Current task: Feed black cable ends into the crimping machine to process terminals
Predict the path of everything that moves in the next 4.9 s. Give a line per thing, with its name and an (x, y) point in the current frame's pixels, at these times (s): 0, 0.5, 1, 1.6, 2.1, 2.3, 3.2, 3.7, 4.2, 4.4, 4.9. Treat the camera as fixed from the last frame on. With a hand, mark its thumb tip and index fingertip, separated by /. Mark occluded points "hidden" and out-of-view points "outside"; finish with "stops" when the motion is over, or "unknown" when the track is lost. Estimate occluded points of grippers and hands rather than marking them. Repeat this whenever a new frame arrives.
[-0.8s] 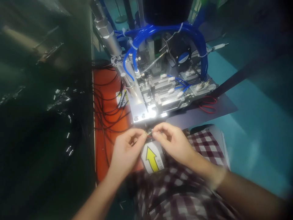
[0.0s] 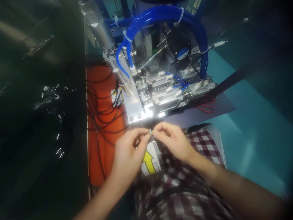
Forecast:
left hand: (149, 137)/(148, 134) (141, 140)/(146, 137) (139, 140)/(146, 136) (135, 140)/(145, 134) stops
right hand: (153, 133)/(154, 137) (153, 131)/(155, 135) (154, 132)/(155, 135) (154, 132)/(155, 134) (153, 132)/(155, 134) (154, 132)/(155, 134) (154, 132)/(155, 132) (153, 129)/(153, 132) (158, 128)/(156, 129) (157, 130)/(156, 132) (154, 129)/(155, 133)

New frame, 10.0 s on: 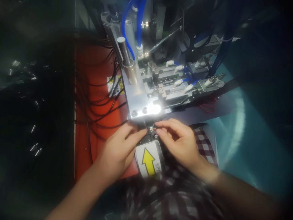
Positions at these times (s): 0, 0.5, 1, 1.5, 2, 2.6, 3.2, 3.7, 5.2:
right hand: (159, 130)/(155, 127) (158, 129)/(155, 126) (157, 129)/(154, 131) (158, 123)/(153, 126) (155, 125)/(155, 129) (156, 125)/(157, 130) (159, 124)/(160, 130) (155, 126)/(154, 129) (153, 123)/(158, 133)

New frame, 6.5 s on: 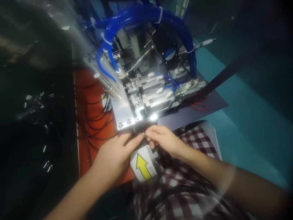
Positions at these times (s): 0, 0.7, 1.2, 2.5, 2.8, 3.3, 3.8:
black cable with stripped end: (144, 135) (142, 135) (134, 140) (120, 152) (120, 153) (114, 156) (110, 159)
left hand: (126, 145)/(141, 135) (127, 145)/(138, 138) (120, 149)/(132, 143) (108, 155)/(119, 147) (107, 154)/(119, 147) (104, 156)/(117, 150) (104, 154)/(112, 153)
right hand: (146, 131)/(148, 138) (148, 135)/(148, 138) (146, 135)/(147, 138) (145, 132)/(151, 141) (143, 132)/(149, 140) (153, 144)/(141, 137) (169, 145)/(163, 139)

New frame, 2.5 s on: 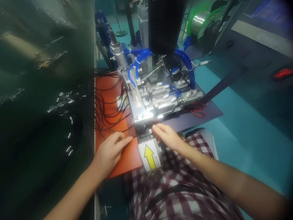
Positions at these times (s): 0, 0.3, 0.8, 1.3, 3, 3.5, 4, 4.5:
black cable with stripped end: (137, 136) (137, 136) (133, 138) (130, 139) (126, 128) (125, 129) (126, 128) (122, 131)
black cable with stripped end: hidden hidden hidden hidden hidden (106, 199) (95, 219) (128, 169)
left hand: (123, 143)/(131, 138) (122, 142)/(131, 139) (120, 144)/(130, 140) (120, 142)/(125, 142) (121, 136)/(121, 131) (123, 137)/(122, 131) (117, 134)/(124, 133) unknown
right hand: (153, 127)/(157, 136) (152, 127)/(156, 134) (159, 138)/(149, 132) (172, 140)/(167, 136) (169, 187)/(168, 190) (105, 217)/(111, 207) outside (141, 169)/(143, 180)

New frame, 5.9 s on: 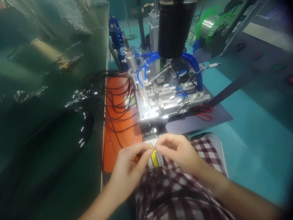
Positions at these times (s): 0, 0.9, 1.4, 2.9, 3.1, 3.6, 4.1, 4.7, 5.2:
left hand: (153, 152)/(155, 155) (150, 150)/(152, 152) (152, 150)/(152, 152) (151, 149)/(150, 152) (151, 149)/(150, 151) (148, 145)/(147, 151) (148, 146)/(146, 152) (147, 146)/(146, 152) (153, 156)/(151, 161)
right hand: (156, 147)/(157, 151) (163, 151)/(154, 148) (154, 143)/(157, 149) (154, 145)/(155, 147) (152, 145)/(154, 148) (152, 144)/(153, 149) (149, 146)/(152, 150) (149, 148)/(151, 151) (154, 153)/(156, 155)

